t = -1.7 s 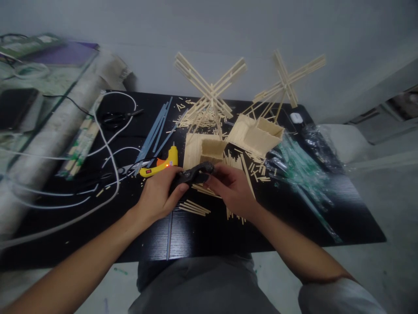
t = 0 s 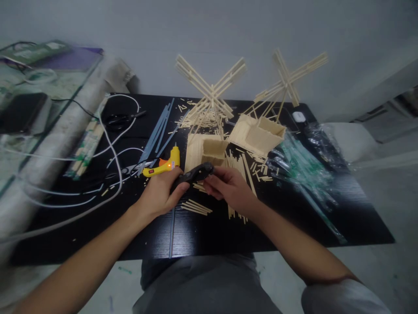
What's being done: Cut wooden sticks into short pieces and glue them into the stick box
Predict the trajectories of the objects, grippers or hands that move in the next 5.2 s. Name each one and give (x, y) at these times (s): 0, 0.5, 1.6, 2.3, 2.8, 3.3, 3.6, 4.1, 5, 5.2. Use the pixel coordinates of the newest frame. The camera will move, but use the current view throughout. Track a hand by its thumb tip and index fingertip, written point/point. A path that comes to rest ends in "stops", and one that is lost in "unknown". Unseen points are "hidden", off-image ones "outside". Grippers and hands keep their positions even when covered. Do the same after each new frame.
black cutting pliers: (191, 175) (191, 176) (170, 165) (117, 146) (143, 153) (180, 175) (168, 174) (158, 183) (175, 193) (175, 193)
long wooden stick: hidden hidden (220, 207) (173, 180) (177, 176) (188, 183) (186, 183) stops
left hand: (188, 182)/(184, 183) (186, 183)/(185, 179) (172, 158)/(178, 185) (161, 159)/(158, 164) (172, 161)/(168, 166) (189, 181)/(191, 180) (187, 181)/(186, 180) (168, 189)/(168, 180) (163, 200)/(165, 185) (155, 199)/(161, 191)
right hand: (203, 174)/(202, 184) (203, 178)/(207, 185) (216, 165)/(214, 161) (203, 193)/(201, 190) (200, 187)/(194, 188) (189, 193)/(188, 196) (188, 196)/(188, 197) (189, 196)/(186, 181) (192, 194)/(192, 182) (194, 193)/(192, 182)

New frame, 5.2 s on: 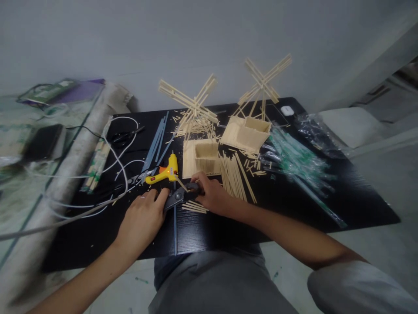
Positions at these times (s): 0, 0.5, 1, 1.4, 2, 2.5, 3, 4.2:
black cutting pliers: (176, 196) (172, 185) (182, 176) (185, 181) (163, 162) (169, 157) (121, 155) (195, 190)
long wooden stick: (182, 185) (176, 169) (181, 155) (178, 146) (176, 157) (178, 158) (154, 169) hidden
left hand: (158, 203)/(164, 196) (162, 191)/(166, 181) (180, 179)/(175, 181) (181, 183)/(173, 187) (166, 169)/(161, 170) (168, 163)/(164, 167) (141, 167)/(139, 175) (183, 191)/(185, 188)
right hand: (194, 194)/(191, 184) (194, 195)/(195, 187) (192, 198)/(196, 186) (192, 190)/(194, 190) (197, 184)/(193, 174) (197, 185)/(192, 173) (200, 175)/(199, 172) (193, 195)/(189, 194)

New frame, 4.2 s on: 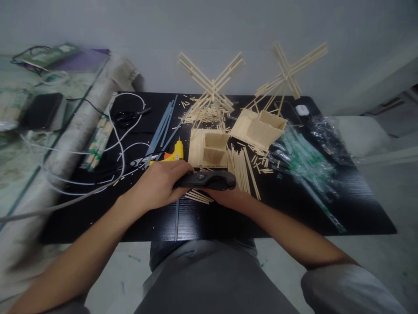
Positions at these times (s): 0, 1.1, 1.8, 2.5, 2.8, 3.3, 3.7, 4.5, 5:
black cutting pliers: (202, 180) (166, 182) (181, 184) (176, 159) (193, 159) (194, 166) (195, 166) (195, 170) (190, 166)
long wooden stick: hidden (192, 182) (193, 180) (187, 153) (210, 168) (205, 173) (205, 172) (207, 174) hidden
left hand: (190, 180)/(191, 177) (158, 189)/(158, 175) (167, 190)/(166, 183) (174, 163)/(171, 156) (195, 163)/(183, 165) (195, 170)/(181, 173) (194, 172)/(183, 171) (195, 174)/(182, 176) (191, 168)/(175, 173)
right hand: (196, 185)/(192, 183) (194, 189)/(193, 169) (195, 186)/(194, 171) (207, 177)/(208, 172) (212, 177)/(211, 173) (203, 173)/(203, 171) (203, 174)/(206, 177) (206, 183)/(205, 160) (208, 179)/(206, 163)

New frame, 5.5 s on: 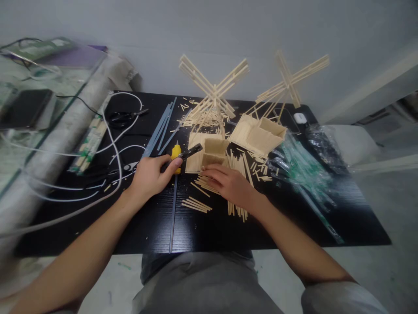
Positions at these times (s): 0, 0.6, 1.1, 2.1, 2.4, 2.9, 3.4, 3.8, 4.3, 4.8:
black cutting pliers: (182, 157) (186, 159) (188, 161) (191, 163) (191, 163) (188, 154) (193, 160) (195, 163) (197, 168) (198, 168)
long wooden stick: (249, 173) (249, 173) (251, 181) (254, 186) (253, 185) (218, 156) (214, 163) hidden hidden hidden
left hand: (180, 160)/(168, 174) (182, 163)/(173, 175) (184, 164)/(175, 175) (186, 167)/(176, 176) (186, 167)/(175, 176) (181, 164)/(178, 158) (185, 171)/(185, 160) (187, 173)/(187, 164) (193, 179)/(189, 167) (194, 178)/(190, 169)
right hand: (207, 180)/(200, 175) (259, 161)/(259, 155) (251, 177)/(250, 174) (251, 176)/(251, 179) (254, 173)/(254, 178) (226, 166)/(222, 162) (218, 168)/(209, 162) (214, 170)/(209, 164) (207, 169)/(210, 168) (207, 170)/(209, 170)

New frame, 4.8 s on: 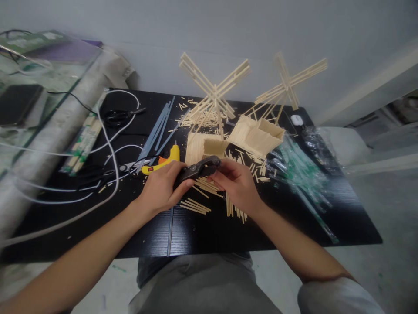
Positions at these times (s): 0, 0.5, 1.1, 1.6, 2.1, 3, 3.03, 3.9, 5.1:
black cutting pliers: (197, 169) (197, 170) (198, 172) (197, 176) (197, 172) (195, 171) (195, 171) (195, 169) (162, 146)
left hand: (193, 179)/(188, 170) (194, 179)/(187, 176) (193, 182)/(185, 181) (193, 185)/(190, 177) (192, 180)/(186, 179) (192, 180)/(186, 177) (192, 180)/(185, 178) (191, 178)/(182, 181) (167, 153)/(181, 169)
right hand: (206, 171)/(208, 172) (208, 170)/(211, 178) (210, 172)/(213, 184) (211, 175)/(212, 188) (209, 173)/(210, 177) (209, 173)/(211, 184) (209, 173)/(211, 185) (210, 169)/(207, 179) (226, 156)/(232, 161)

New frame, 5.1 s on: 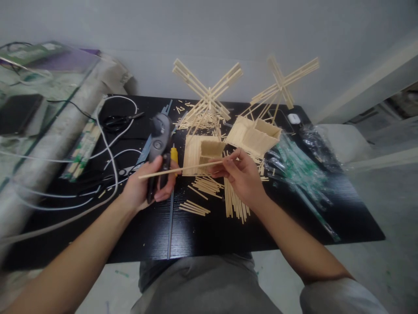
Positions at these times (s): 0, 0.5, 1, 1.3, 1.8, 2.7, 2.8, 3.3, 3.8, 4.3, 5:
black cutting pliers: (159, 150) (113, 138) (131, 141) (146, 146) (191, 172) (157, 191) (160, 190) (172, 190) (172, 193) (169, 176) (187, 176)
long wooden stick: (183, 169) (168, 172) (172, 174) (178, 174) (191, 188) (186, 179) (186, 179) (184, 179) (183, 180) (167, 152) (189, 149)
left hand: (163, 156)/(178, 172) (158, 152)/(155, 156) (169, 159)/(166, 167) (174, 160)/(173, 167) (184, 180)/(187, 178) (151, 198)/(153, 186) (149, 199)/(150, 185) (156, 199)/(159, 183) (148, 200)/(154, 198) (163, 181)/(160, 173) (185, 179)/(175, 179)
right hand: (222, 157)/(229, 162) (198, 195)/(195, 190) (204, 188)/(189, 183) (193, 187)/(191, 188) (190, 191)/(190, 192) (190, 195)/(188, 178) (190, 195)/(189, 177) (191, 193)/(189, 178) (191, 193)/(190, 182) (206, 189)/(206, 183) (213, 184)/(209, 183)

